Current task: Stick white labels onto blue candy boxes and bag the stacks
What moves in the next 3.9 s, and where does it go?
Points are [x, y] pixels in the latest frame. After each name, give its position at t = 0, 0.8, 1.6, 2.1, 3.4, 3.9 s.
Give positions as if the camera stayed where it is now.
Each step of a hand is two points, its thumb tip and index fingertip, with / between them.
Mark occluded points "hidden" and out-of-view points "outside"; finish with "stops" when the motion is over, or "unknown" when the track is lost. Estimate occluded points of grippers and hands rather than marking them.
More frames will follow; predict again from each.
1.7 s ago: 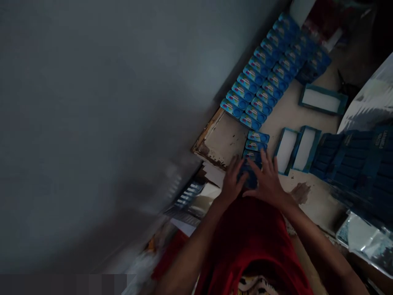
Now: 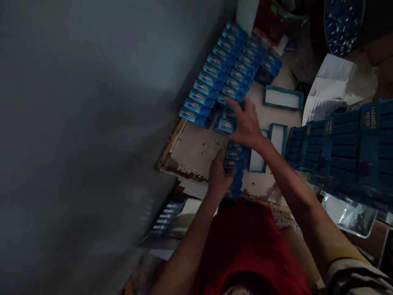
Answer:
tray filled with six blue candy boxes: [234, 166] [216, 158] [212, 161] stops
teal cardboard tray: [258, 156] [258, 156] [261, 152] [261, 148] [266, 149] [267, 150]
bunch of three blue candy boxes: [228, 119] [270, 139] [265, 138] [265, 132] stops
bunch of three blue candy boxes: [235, 88] [235, 88] [235, 88] [235, 88] [266, 172] [266, 161]
left hand: [239, 167]/[225, 148] [225, 155]/[209, 137] [254, 159]/[250, 139] [251, 157]/[250, 146] [253, 187]/[250, 174] [258, 177]/[255, 167]
right hand: [228, 133]/[228, 99] [269, 149]/[272, 128] [267, 145]/[262, 125] [248, 136]/[258, 104] [259, 183]/[258, 171] [263, 172]/[255, 164]

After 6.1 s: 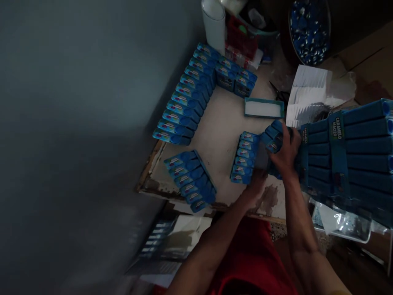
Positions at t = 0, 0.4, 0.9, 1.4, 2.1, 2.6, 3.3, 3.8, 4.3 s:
teal cardboard tray: [262, 159] [254, 166] [253, 178] [254, 173] [258, 173] [258, 173] [258, 173] [260, 179] [258, 176]
bunch of three blue candy boxes: [274, 138] [267, 154] [260, 167] [257, 162] [261, 165] stops
bunch of three blue candy boxes: [174, 129] [174, 129] [174, 129] [174, 129] [178, 126] [174, 124] [251, 204] [258, 189] [255, 182]
left hand: [263, 177]/[268, 176] [250, 184]/[252, 184] [251, 195]/[252, 195] [256, 196]/[255, 196] [164, 115]/[159, 107] [165, 116]/[168, 112] [233, 224]/[234, 211] [254, 210]/[253, 196] [250, 195]/[245, 190]
right hand: [272, 143]/[281, 123] [262, 161]/[278, 143] [257, 178]/[261, 158] [253, 176]/[260, 148] [166, 139]/[185, 116] [169, 132]/[168, 112] [246, 218]/[246, 200] [250, 207]/[249, 194] [251, 198]/[254, 177]

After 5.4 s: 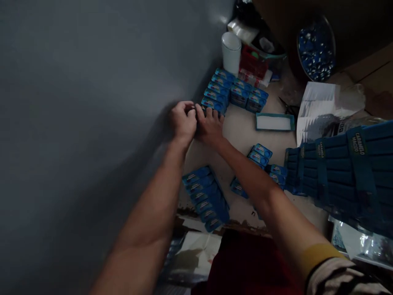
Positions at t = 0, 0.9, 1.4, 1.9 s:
teal cardboard tray: [274, 123] [241, 133] [241, 134] [243, 135]
bunch of three blue candy boxes: [200, 115] [279, 134] [247, 118] [244, 120]
right hand: [197, 130]/[198, 106] [276, 133]/[300, 121] [241, 126]/[254, 102] [238, 133]/[243, 106]

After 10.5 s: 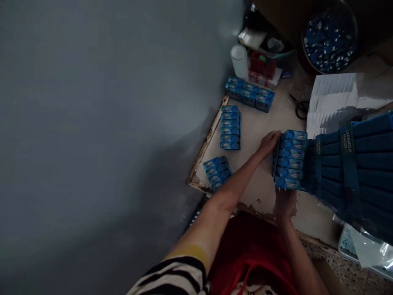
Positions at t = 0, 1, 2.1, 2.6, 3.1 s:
tray filled with six blue candy boxes: [218, 174] [218, 174] [217, 181] [222, 185] [231, 220]
teal cardboard tray: [231, 130] [229, 130] [302, 157] stops
bunch of three blue candy boxes: [230, 116] [235, 116] [316, 140] stops
bunch of three blue candy boxes: [230, 138] [219, 135] [311, 178] stops

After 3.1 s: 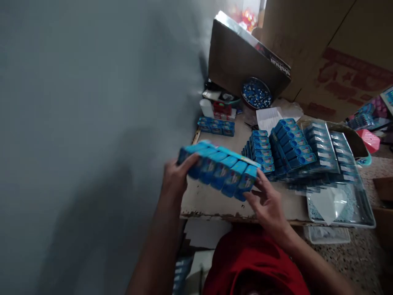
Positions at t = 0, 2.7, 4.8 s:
teal cardboard tray: hidden [195, 167] [208, 176]
left hand: [204, 157]/[203, 156] [189, 167]/[180, 161] [197, 191]/[191, 189]
right hand: [245, 191]/[254, 166] [183, 144]/[172, 141] [212, 124]/[217, 118]

